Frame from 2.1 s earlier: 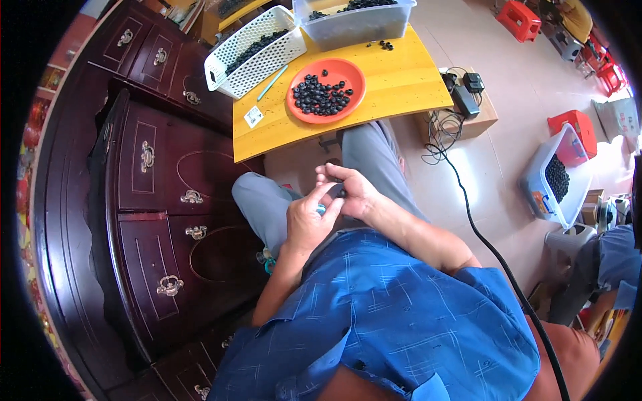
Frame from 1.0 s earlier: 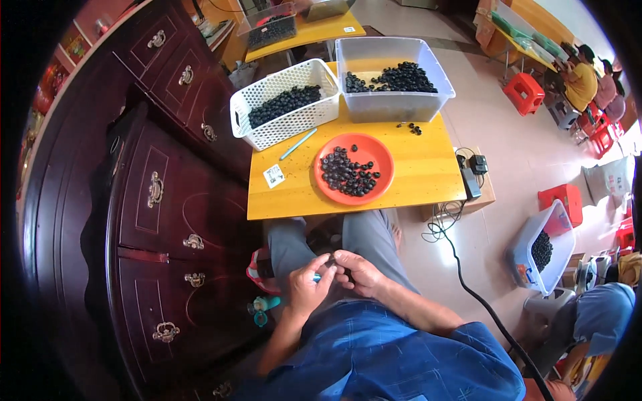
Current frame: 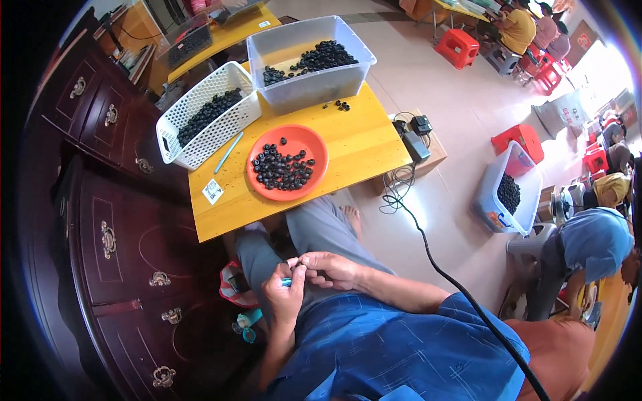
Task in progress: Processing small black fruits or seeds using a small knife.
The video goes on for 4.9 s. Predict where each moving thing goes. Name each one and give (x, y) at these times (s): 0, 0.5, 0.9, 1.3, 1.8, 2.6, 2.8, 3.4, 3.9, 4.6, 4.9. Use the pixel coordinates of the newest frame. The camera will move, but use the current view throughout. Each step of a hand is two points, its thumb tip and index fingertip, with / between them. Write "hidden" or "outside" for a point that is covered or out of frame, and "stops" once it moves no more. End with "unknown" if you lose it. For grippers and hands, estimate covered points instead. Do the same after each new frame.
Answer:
small knife with teal handle: (286, 280) (292, 278) (290, 283) (294, 274) (299, 274) (299, 274) (298, 272) (269, 281) (278, 288) (301, 278) (298, 277)
handful of black seeds: hidden (323, 267) (324, 269) hidden hidden (328, 276) (329, 276) (290, 228) (246, 170) (312, 261) (308, 259)
small black seed: (299, 264) (303, 259) (304, 259) (307, 270) (312, 271) hidden hidden (267, 219) hidden hidden hidden
left hand: (304, 266)/(299, 264) (303, 262)/(299, 254) (303, 267)/(296, 267) (317, 274)/(296, 273) (322, 275)/(300, 277) (315, 271)/(298, 275) (314, 271)/(299, 275) (279, 269)/(282, 272) (288, 282)/(290, 287) (312, 273)/(304, 265) (310, 272)/(300, 263)
right hand: (304, 258)/(298, 268) (308, 251)/(310, 259) (310, 251)/(306, 260) (312, 260)/(305, 269) (317, 263)/(309, 269) (311, 266)/(305, 269) (312, 267)/(308, 266) (270, 207)/(269, 217) (231, 147)/(223, 157) (301, 243)/(290, 248) (299, 238)/(288, 243)

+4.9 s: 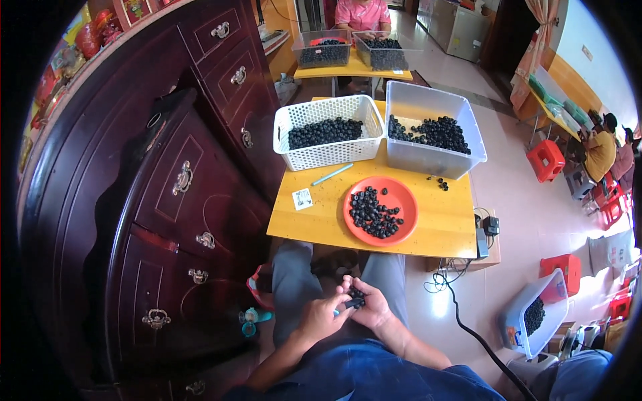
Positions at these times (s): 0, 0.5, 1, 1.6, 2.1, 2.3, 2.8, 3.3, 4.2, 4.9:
small knife with teal handle: (340, 310) (325, 310) (327, 308) (325, 315) (334, 311) (334, 312) (335, 312) (322, 314) (305, 234) (328, 304)
handful of black seeds: (356, 299) (354, 313) (358, 311) (357, 315) hidden hidden hidden (357, 313) stops
small black seed: hidden (341, 298) (345, 295) (344, 299) (343, 314) (343, 315) (342, 308) (342, 300) hidden hidden
left hand: (352, 310)/(349, 299) (341, 301)/(340, 298) (346, 301)/(346, 290) (344, 305)/(339, 302) (354, 322)/(334, 313) (354, 322)/(332, 314) (352, 318)/(335, 314) (341, 305)/(337, 296) (312, 244)/(306, 236) (340, 312)/(331, 310)
right hand: (358, 279)/(348, 279) (347, 296)/(343, 302) (354, 292)/(349, 302) (353, 294)/(349, 301) (348, 308)/(347, 314) (347, 309)/(346, 313) (347, 307)/(348, 310) (349, 293)/(347, 301) (355, 299)/(343, 301) (346, 305)/(339, 304)

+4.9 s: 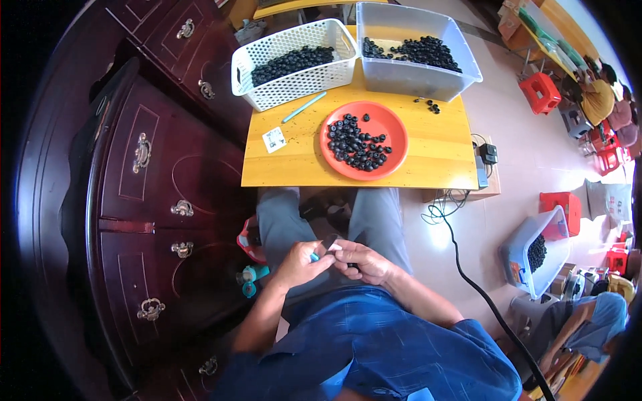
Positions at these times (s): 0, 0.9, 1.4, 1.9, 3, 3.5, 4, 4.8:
small knife with teal handle: (319, 253) (317, 257) (317, 260) (319, 256) (327, 257) (322, 252) (303, 221) (339, 256)
handful of black seeds: (352, 265) (352, 263) (354, 263) (356, 266) hidden hidden (357, 259) (353, 250)
left hand: (333, 259)/(323, 259) (336, 252)/(334, 248) (337, 251)/(336, 245) (343, 259)/(328, 252) (350, 266)/(328, 259) (342, 258)/(331, 248) (307, 226)/(299, 220) (347, 258)/(343, 243)
right hand: (338, 252)/(330, 252) (342, 242)/(332, 248) (345, 240)/(344, 252) (346, 247)/(337, 253) (345, 253)/(331, 256) (342, 242)/(343, 253) (347, 239)/(342, 249) (350, 226)/(333, 227)

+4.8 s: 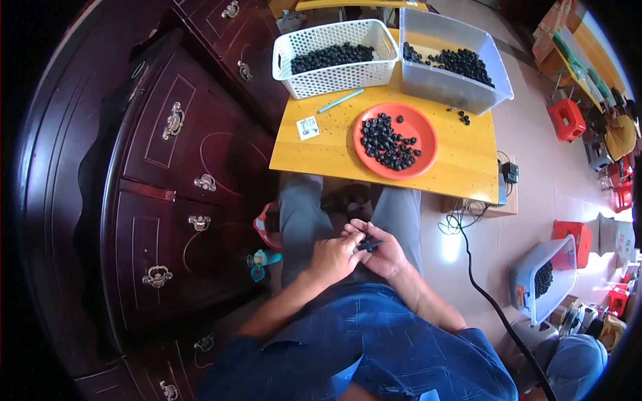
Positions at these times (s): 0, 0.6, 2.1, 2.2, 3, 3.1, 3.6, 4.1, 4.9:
small knife with teal handle: (356, 249) (339, 238) (345, 241) (345, 241) (349, 244) (349, 245) (346, 235) (321, 224) (347, 242)
small black seed: hidden (355, 233) (359, 244) (359, 245) (362, 245) (362, 246) (360, 239) hidden hidden
left hand: (363, 253)/(361, 237) (355, 240)/(353, 224) (368, 256)/(347, 241) (368, 257)/(347, 242) (369, 253)/(347, 245) (369, 253)/(347, 246) (368, 244)/(353, 241) (328, 230)/(318, 222) (358, 247)/(355, 236)
right hand: (371, 222)/(354, 220) (365, 228)/(355, 233) (367, 237)/(354, 240) (367, 238)/(354, 241) (368, 241)/(364, 238) (368, 243)/(365, 240) (367, 234)/(364, 241) (371, 229)/(357, 233) (377, 215)/(349, 216)

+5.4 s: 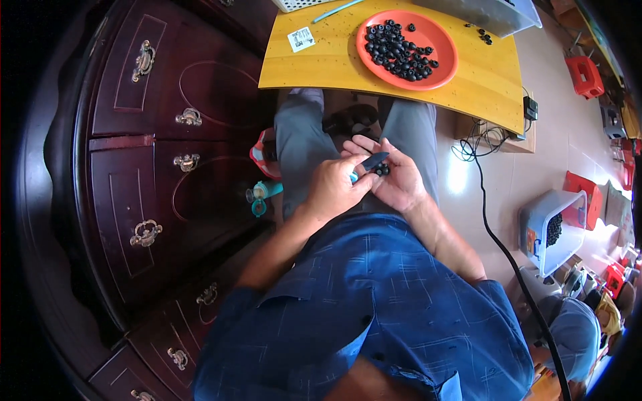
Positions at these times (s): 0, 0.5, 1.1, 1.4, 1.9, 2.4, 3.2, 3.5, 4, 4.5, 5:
small knife with teal handle: (359, 171) (357, 170) (342, 164) (342, 177) (341, 172) (344, 161) (356, 163) (352, 161) (351, 161) (294, 43) (340, 145)
small black seed: hidden hidden (363, 156) (364, 155) (365, 154) (368, 159) (365, 161) (364, 162) (364, 160) (345, 72) outside
left hand: (376, 178)/(369, 160) (374, 171)/(368, 155) (363, 165)/(358, 152) (361, 162)/(358, 154) (365, 160)/(362, 148) (375, 169)/(354, 159) (379, 172)/(358, 163) (376, 169)/(355, 159) (373, 169)/(356, 160) (323, 51)/(305, 49) (355, 146)/(347, 137)
right hand: (386, 138)/(355, 139) (388, 138)/(364, 139) (372, 155)/(371, 165) (373, 152)/(373, 163) (376, 151)/(374, 162) (379, 152)/(373, 165) (376, 155)/(365, 159) (373, 154)/(354, 156) (371, 155)/(367, 167) (369, 164)/(357, 162) (373, 154)/(360, 164)

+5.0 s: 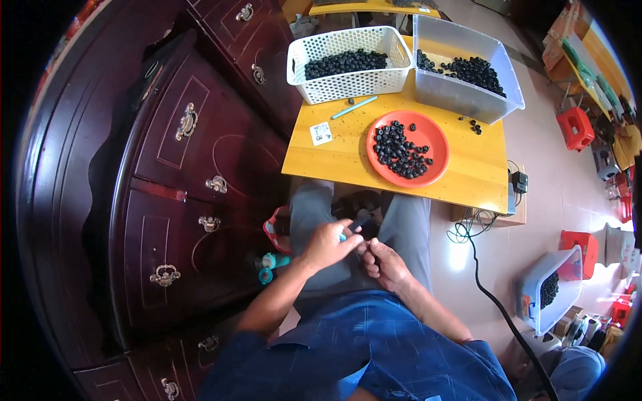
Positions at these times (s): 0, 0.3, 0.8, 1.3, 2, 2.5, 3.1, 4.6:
small knife with teal handle: (347, 233) (321, 187) (317, 119) (339, 108) (349, 91) (351, 110) (349, 107) (377, 194)
light blue pen: (354, 107) (354, 107) (354, 107) (357, 110) (360, 110) (361, 110) (362, 111) (401, 198)
handful of black seeds: (377, 261) (376, 261) (382, 259) (386, 257) (393, 254) (397, 254) (400, 252) hidden
left hand: (359, 234)/(354, 226) (333, 189)/(325, 179) (326, 122)/(323, 115) (343, 112)/(343, 105) (361, 95)/(352, 83) (356, 115)/(351, 109) (360, 115)/(354, 110) (385, 209)/(384, 207)
right hand: (374, 241)/(362, 249) (371, 242)/(360, 247) (379, 241)/(366, 246) (380, 238)/(368, 245) (388, 236)/(375, 242) (393, 236)/(381, 242) (398, 235)/(387, 240) (411, 193)/(408, 197)

